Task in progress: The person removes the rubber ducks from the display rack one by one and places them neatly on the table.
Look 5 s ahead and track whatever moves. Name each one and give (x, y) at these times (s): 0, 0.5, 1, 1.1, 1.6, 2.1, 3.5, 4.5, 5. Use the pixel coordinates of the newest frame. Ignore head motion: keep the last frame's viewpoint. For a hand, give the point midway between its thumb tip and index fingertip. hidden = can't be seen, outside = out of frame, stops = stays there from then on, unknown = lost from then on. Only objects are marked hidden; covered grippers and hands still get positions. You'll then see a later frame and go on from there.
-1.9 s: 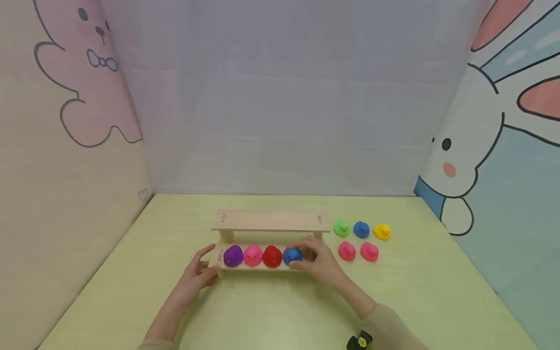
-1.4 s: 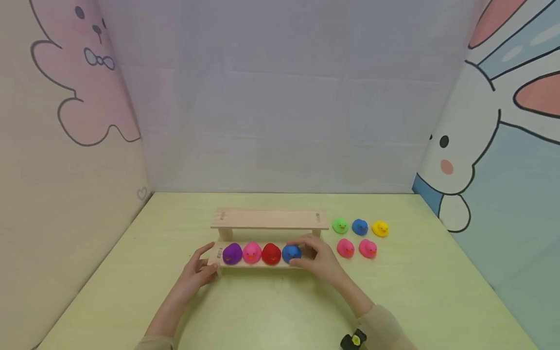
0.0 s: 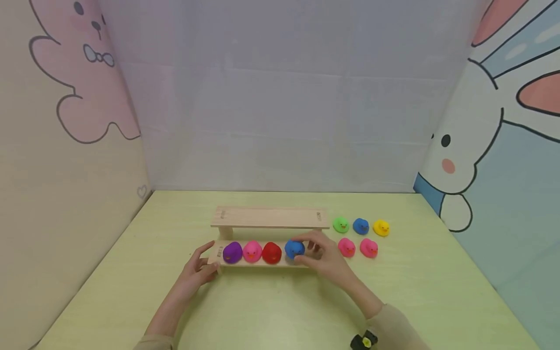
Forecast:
blue rubber duck: (295, 250) (300, 249) (306, 247) (309, 247) (324, 247) (338, 247) (363, 248) (387, 241) (391, 242)
right hand: (292, 250) (297, 249) (305, 247) (307, 247) (324, 248) (336, 248) (364, 249) (390, 243) (394, 243)

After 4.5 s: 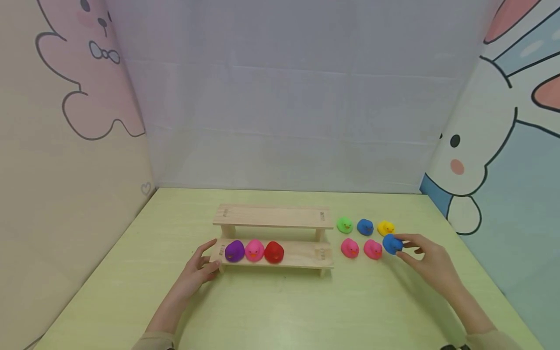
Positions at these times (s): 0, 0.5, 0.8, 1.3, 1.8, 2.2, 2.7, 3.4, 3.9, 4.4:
right hand: (395, 245) (399, 245) (399, 247) (398, 251) (398, 251) (398, 251) (397, 250) (399, 240) (386, 232) (364, 232)

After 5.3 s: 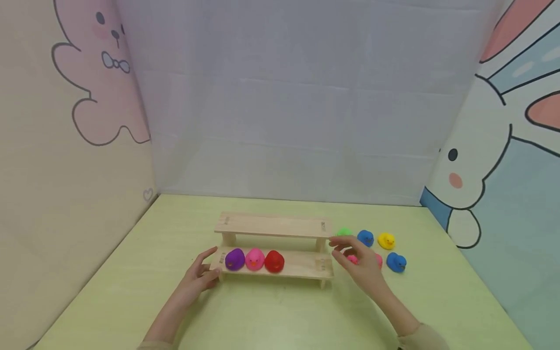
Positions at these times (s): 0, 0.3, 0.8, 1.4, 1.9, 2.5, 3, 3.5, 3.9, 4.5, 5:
red rubber duck: (274, 262) (274, 262) (274, 262) (274, 262) (274, 261) (274, 261) (275, 261) (275, 261) (275, 260) (286, 256) (318, 263)
right hand: (331, 246) (316, 246) (293, 246) (277, 254) (273, 260) (273, 260) (274, 260) (275, 260) (275, 258) (285, 256) (318, 262)

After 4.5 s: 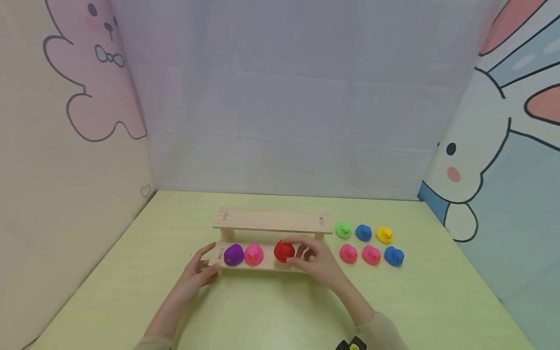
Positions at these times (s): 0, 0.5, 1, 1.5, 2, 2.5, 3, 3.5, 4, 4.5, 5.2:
red rubber duck: (284, 252) (316, 258) (337, 263) (349, 269) (352, 277) (354, 280) stops
right hand: (283, 251) (316, 258) (338, 263) (349, 268) (352, 275) (354, 280) (356, 282) (357, 283) (353, 277) (335, 262) (286, 254)

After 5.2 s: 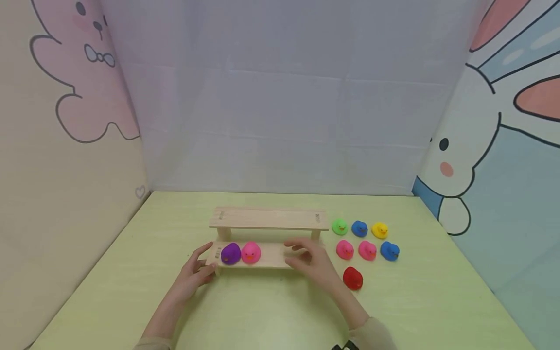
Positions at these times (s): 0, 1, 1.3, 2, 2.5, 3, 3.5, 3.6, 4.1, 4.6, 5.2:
pink rubber duck: (251, 253) (251, 253) (251, 253) (251, 254) (254, 255) (254, 254) (254, 254) (254, 254) (274, 255) (300, 261) (333, 257)
right hand: (284, 252) (248, 250) (247, 253) (245, 254) (249, 254) (250, 255) (250, 255) (250, 255) (270, 255) (298, 260) (335, 259)

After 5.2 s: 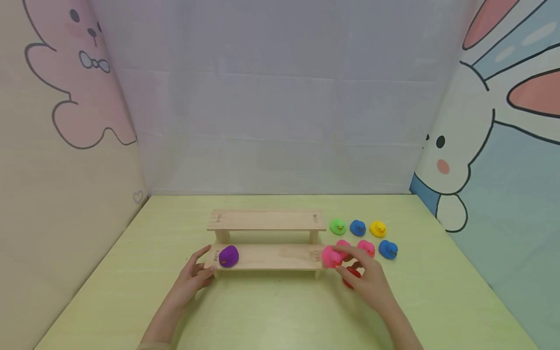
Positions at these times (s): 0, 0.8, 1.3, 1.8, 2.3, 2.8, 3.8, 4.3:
pink rubber duck: (332, 257) (364, 260) (372, 265) (376, 273) (378, 279) stops
right hand: (333, 258) (367, 260) (374, 265) (375, 275) (378, 280) (378, 280) (375, 272) (354, 259)

